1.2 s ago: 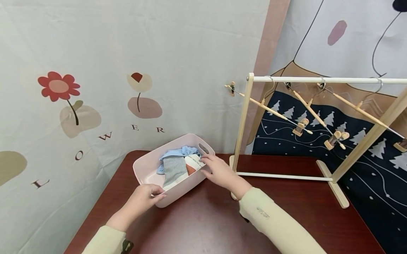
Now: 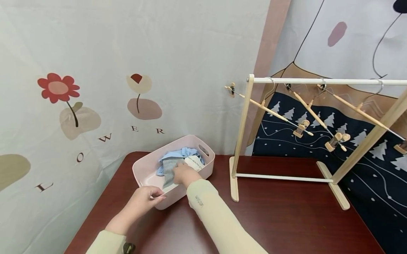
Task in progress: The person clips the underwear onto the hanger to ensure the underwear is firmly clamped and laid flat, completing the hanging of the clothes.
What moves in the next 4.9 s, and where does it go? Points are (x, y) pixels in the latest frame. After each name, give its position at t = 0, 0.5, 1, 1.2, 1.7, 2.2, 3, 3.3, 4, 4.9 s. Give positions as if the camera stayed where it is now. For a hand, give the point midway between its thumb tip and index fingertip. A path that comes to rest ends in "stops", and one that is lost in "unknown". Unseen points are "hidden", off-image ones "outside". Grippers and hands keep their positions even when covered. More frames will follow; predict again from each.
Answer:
gray underwear with white waistband: (169, 171) (169, 174) (171, 176) (171, 176) (171, 173) (180, 158) (207, 154) (215, 164) (234, 190) (246, 202)
right hand: (167, 176) (172, 181) (172, 176) (171, 172) (172, 162) (183, 146) (212, 141) (220, 151) (240, 176) (250, 196)

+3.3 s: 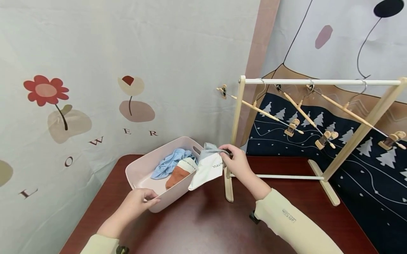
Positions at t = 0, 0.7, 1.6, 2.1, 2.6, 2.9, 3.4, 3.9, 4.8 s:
gray underwear with white waistband: (209, 164) (229, 190) (241, 202) (245, 203) (245, 202) (246, 201) (244, 201) (242, 200) (237, 205)
left hand: (154, 202) (153, 202) (155, 196) (188, 203) (216, 199) (232, 194) (228, 196) (219, 201) (210, 208)
right hand: (214, 152) (234, 176) (244, 196) (249, 192) (245, 209) (240, 212) (245, 213) (255, 210) (258, 193)

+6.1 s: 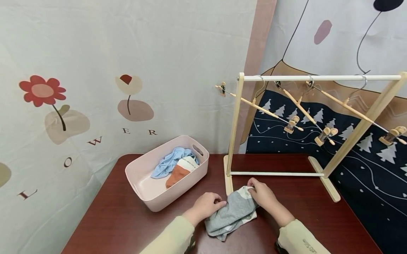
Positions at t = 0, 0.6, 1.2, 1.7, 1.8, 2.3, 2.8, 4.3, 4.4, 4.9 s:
gray underwear with white waistband: (233, 212) (231, 213) (221, 207) (220, 216) (219, 216) (222, 212) (235, 208) (228, 208) (227, 208) (222, 212)
left hand: (219, 205) (218, 208) (207, 201) (217, 203) (216, 203) (213, 199) (210, 203) (204, 193) (204, 192) (199, 187)
right hand: (244, 189) (239, 192) (244, 194) (244, 196) (244, 196) (249, 181) (258, 172) (254, 175) (253, 176) (254, 186)

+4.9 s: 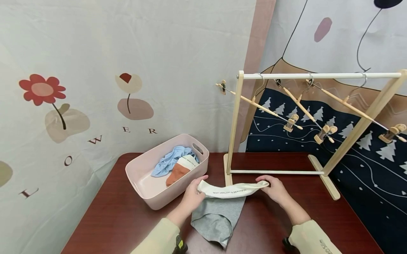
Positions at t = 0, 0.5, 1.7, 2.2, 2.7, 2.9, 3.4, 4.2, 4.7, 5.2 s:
gray underwear with white waistband: (222, 210) (227, 207) (240, 201) (239, 207) (238, 207) (238, 208) (240, 208) (240, 206) (242, 210) (243, 214)
left hand: (199, 185) (196, 190) (197, 180) (200, 189) (202, 192) (201, 192) (212, 223) (214, 220) (213, 225) (215, 215)
right hand: (253, 184) (256, 177) (271, 171) (269, 182) (266, 184) (267, 184) (271, 204) (268, 195) (273, 201) (269, 199)

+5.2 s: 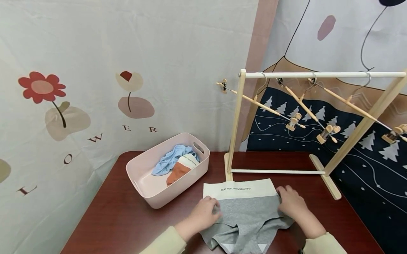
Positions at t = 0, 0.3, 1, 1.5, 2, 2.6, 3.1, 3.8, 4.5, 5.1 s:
left hand: (215, 215) (213, 203) (213, 194) unknown
right hand: (270, 199) (253, 199) (253, 191) (251, 196) (248, 201) (252, 160) (259, 112) (256, 103) (249, 104) (259, 103)

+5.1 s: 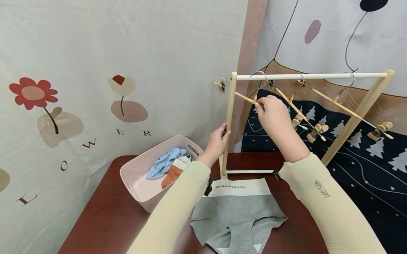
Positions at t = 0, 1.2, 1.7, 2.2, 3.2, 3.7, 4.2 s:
wooden clip hanger: (256, 104) (264, 138) (267, 159) (267, 173) (250, 183) (235, 180) (232, 180)
left hand: (223, 127) (216, 144) (209, 178) (199, 189) (194, 190) stops
right hand: (251, 105) (260, 140) (263, 160) (263, 175) (246, 184) (232, 180) (228, 181)

